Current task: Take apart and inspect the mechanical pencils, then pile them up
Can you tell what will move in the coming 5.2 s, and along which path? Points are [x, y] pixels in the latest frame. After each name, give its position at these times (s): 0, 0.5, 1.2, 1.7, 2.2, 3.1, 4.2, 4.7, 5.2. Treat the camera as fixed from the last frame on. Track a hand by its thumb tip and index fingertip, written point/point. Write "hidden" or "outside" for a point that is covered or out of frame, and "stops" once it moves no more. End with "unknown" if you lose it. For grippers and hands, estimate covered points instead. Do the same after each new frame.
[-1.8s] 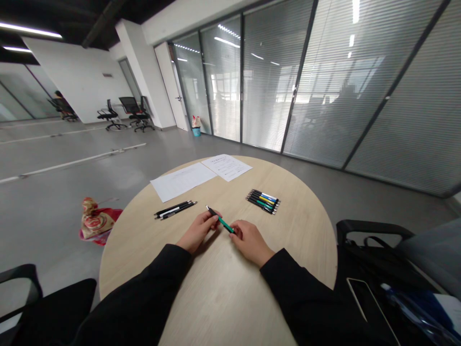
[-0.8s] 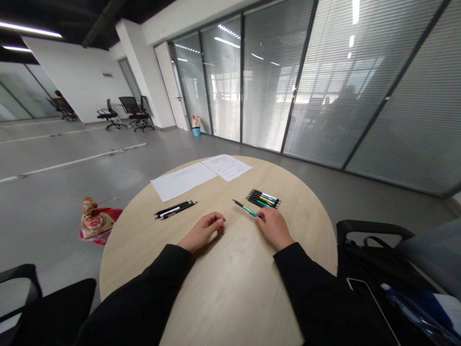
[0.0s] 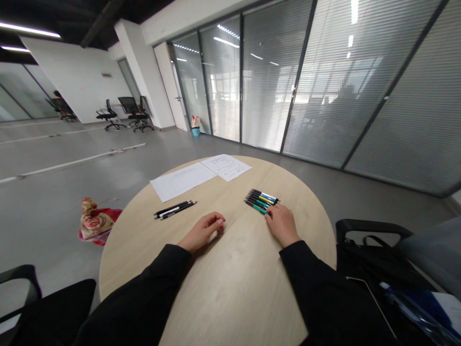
black mechanical pencil: [179, 210] [179, 210] [179, 210] [179, 210] [179, 210] [179, 215] [221, 221] [225, 223] [226, 220]
left hand: [226, 221]/[225, 224] [226, 221]/[225, 225] [226, 221]/[225, 225] [220, 219]/[221, 223] [197, 212]/[196, 205] [190, 212]/[190, 206] [217, 209]/[213, 211] [219, 223]/[216, 224] [215, 222]/[211, 225]
right hand: [267, 215]/[267, 214] [268, 214]/[268, 213] [269, 213]/[268, 213] [265, 213]/[265, 213] [250, 222]/[248, 226] [239, 226]/[238, 225] [229, 227]/[228, 214] [228, 227]/[229, 227] [236, 222]/[235, 223]

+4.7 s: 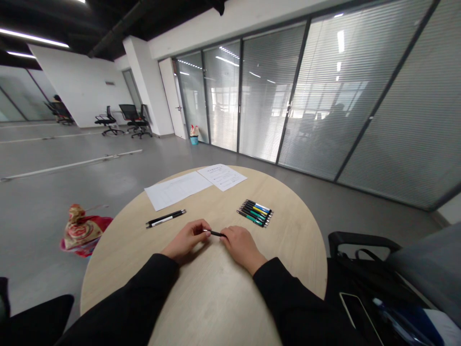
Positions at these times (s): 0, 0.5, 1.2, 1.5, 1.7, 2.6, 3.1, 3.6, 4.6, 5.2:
right hand: [222, 238]/[222, 238] [230, 234]/[229, 234] [237, 230]/[233, 231] [239, 229]/[234, 228] [240, 228]/[236, 228] [241, 227]/[238, 227] [241, 227]/[238, 227] [241, 226]/[238, 228] [241, 226]/[240, 230] [242, 226]/[242, 231]

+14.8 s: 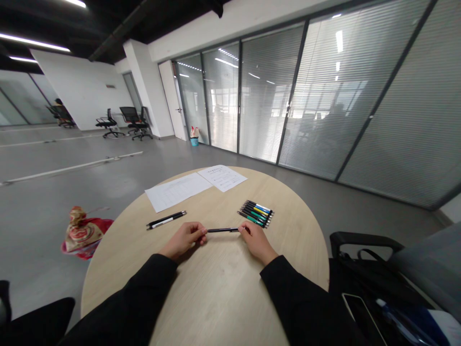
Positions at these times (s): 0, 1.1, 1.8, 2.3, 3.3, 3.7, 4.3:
left hand: [210, 229]/[203, 238] [211, 229]/[206, 235] [211, 231]/[207, 234] [211, 231]/[209, 228] [212, 232]/[210, 230] [211, 227]/[206, 235] [210, 225]/[204, 237]

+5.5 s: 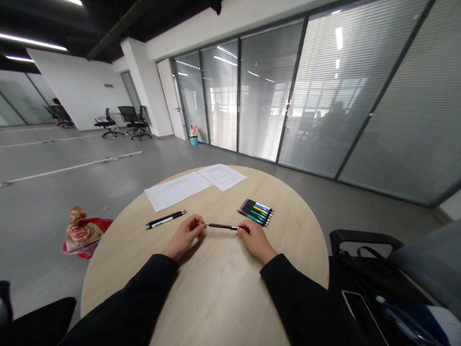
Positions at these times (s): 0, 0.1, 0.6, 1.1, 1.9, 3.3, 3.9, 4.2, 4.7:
thin pencil refill tube: hidden hidden hidden hidden hidden [210, 221] [219, 227] [223, 231] [223, 230]
left hand: [208, 225]/[203, 226] [208, 225]/[205, 225] [207, 223]/[206, 223] [203, 225]/[203, 225] [207, 227]/[209, 226] [202, 223]/[203, 224] [208, 227]/[210, 229] stops

